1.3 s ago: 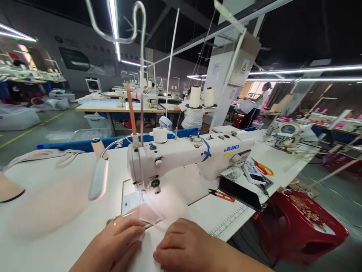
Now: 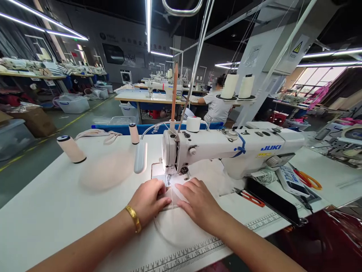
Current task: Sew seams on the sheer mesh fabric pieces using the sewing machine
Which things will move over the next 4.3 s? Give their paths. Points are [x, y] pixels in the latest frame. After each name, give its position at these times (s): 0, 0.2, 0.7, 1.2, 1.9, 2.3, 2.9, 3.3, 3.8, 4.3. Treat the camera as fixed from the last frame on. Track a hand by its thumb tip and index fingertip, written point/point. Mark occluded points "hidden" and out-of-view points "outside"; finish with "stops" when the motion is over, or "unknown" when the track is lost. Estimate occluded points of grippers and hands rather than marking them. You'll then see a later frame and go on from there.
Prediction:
sheer pale pink mesh fabric piece: [174, 215] [167, 219] [163, 214] [161, 221] stops
left hand: [168, 198]/[161, 198] [162, 201]/[156, 202] [163, 203]/[158, 204] [166, 196]/[159, 203] [169, 197]/[162, 200] [168, 198]/[161, 200] [170, 196]/[161, 203] [168, 193]/[165, 204] [167, 193]/[170, 201] [168, 193]/[168, 202]
right hand: [177, 203]/[174, 189] [170, 203]/[173, 193] [163, 209]/[165, 196] [168, 198]/[169, 198] [168, 194]/[170, 199] [169, 195]/[170, 201] [169, 195]/[171, 200] [170, 194]/[171, 197] [169, 195]/[167, 193] [170, 193]/[172, 197]

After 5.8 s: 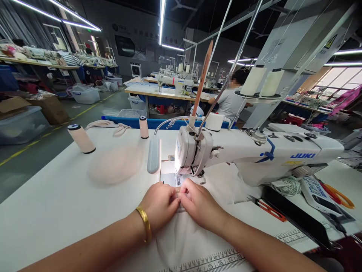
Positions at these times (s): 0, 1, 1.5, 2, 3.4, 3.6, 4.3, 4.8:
sheer pale pink mesh fabric piece: [178, 225] [181, 218] [183, 210] [183, 205] [183, 186] [184, 186] [182, 200] [181, 195]
left hand: [176, 199]/[170, 207] [179, 196]/[182, 202] [178, 194]/[183, 193] [177, 197]/[181, 193] [175, 184]/[177, 192] [178, 187]/[177, 195] [175, 204]/[175, 218] [177, 197]/[182, 208]
right hand: [184, 196]/[187, 199] [187, 188]/[185, 192] [190, 189]/[181, 188] [190, 187]/[182, 187] [191, 181]/[192, 195] [192, 180]/[191, 190] [184, 208]/[193, 217] [185, 200]/[192, 207]

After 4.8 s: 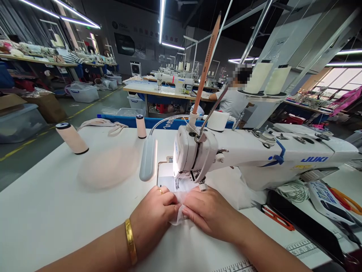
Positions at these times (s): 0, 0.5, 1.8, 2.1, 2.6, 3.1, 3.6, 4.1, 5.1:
sheer pale pink mesh fabric piece: [180, 202] [179, 193] [177, 193] [177, 192] [177, 188] [175, 188] [174, 188] [178, 206] [178, 197]
left hand: [175, 204]/[181, 217] [172, 198]/[175, 207] [167, 204]/[176, 212] [167, 201]/[176, 209] [168, 191]/[173, 200] [167, 189]/[173, 196] [172, 197]/[167, 191] [170, 202]/[168, 214] [167, 201]/[177, 207]
right hand: [184, 208]/[192, 216] [176, 214]/[180, 202] [188, 205]/[184, 214] [187, 203]/[183, 211] [185, 198]/[179, 201] [186, 199]/[177, 196] [187, 199]/[177, 195] [191, 209]/[185, 214] [192, 205]/[184, 214]

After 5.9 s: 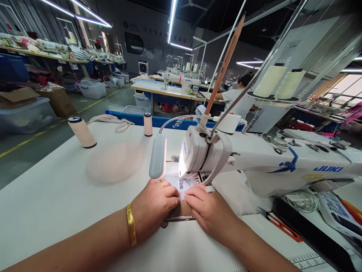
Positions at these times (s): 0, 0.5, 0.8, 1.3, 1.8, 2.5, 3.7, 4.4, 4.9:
sheer pale pink mesh fabric piece: [182, 188] [180, 184] [178, 184] [162, 217] [169, 215] [183, 207] [182, 209] [183, 211] [182, 223]
right hand: [195, 203]/[185, 206] [198, 197]/[185, 190] [194, 200]/[179, 196] [184, 225]/[171, 232] [186, 221]/[186, 221] [189, 203]/[184, 208] [191, 206]/[189, 214] [192, 208]/[186, 210] [180, 213]/[187, 220]

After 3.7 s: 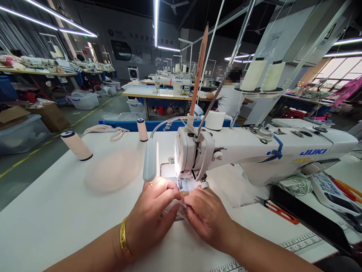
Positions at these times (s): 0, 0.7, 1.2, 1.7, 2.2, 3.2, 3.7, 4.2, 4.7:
sheer pale pink mesh fabric piece: [181, 209] [181, 210] [184, 222] [184, 215] [186, 217] [188, 207] [185, 200] [186, 193] [183, 202]
left hand: [173, 201]/[182, 203] [173, 198]/[179, 207] [183, 230]/[174, 229] [177, 204]/[176, 216] [178, 207]/[182, 208] [181, 212]/[185, 196] [177, 203]/[182, 209] [175, 201]/[182, 198] [174, 199]/[179, 209]
right hand: [190, 205]/[188, 212] [190, 206]/[183, 209] [181, 213]/[188, 218] [193, 191]/[194, 198] [189, 201]/[184, 206] [194, 192]/[184, 191] [195, 211]/[192, 215] [192, 193]/[190, 204] [185, 218]/[191, 219]

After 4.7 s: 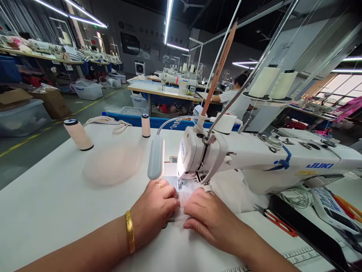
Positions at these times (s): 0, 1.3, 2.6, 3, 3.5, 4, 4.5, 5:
sheer pale pink mesh fabric piece: [182, 202] [181, 199] [184, 193] [180, 191] [182, 191] [180, 192] [181, 188] [181, 185]
left hand: [174, 198]/[178, 209] [173, 194]/[178, 202] [173, 201]/[167, 203] [176, 205]/[170, 209] [176, 203]/[177, 212] [175, 206]/[179, 217] [176, 201]/[177, 212] [173, 190]/[176, 198]
right hand: [183, 219]/[189, 220] [185, 210]/[184, 209] [192, 197]/[188, 185] [190, 204]/[179, 196] [194, 204]/[185, 208] [193, 203]/[182, 204] [193, 197]/[181, 197] [192, 194]/[183, 189]

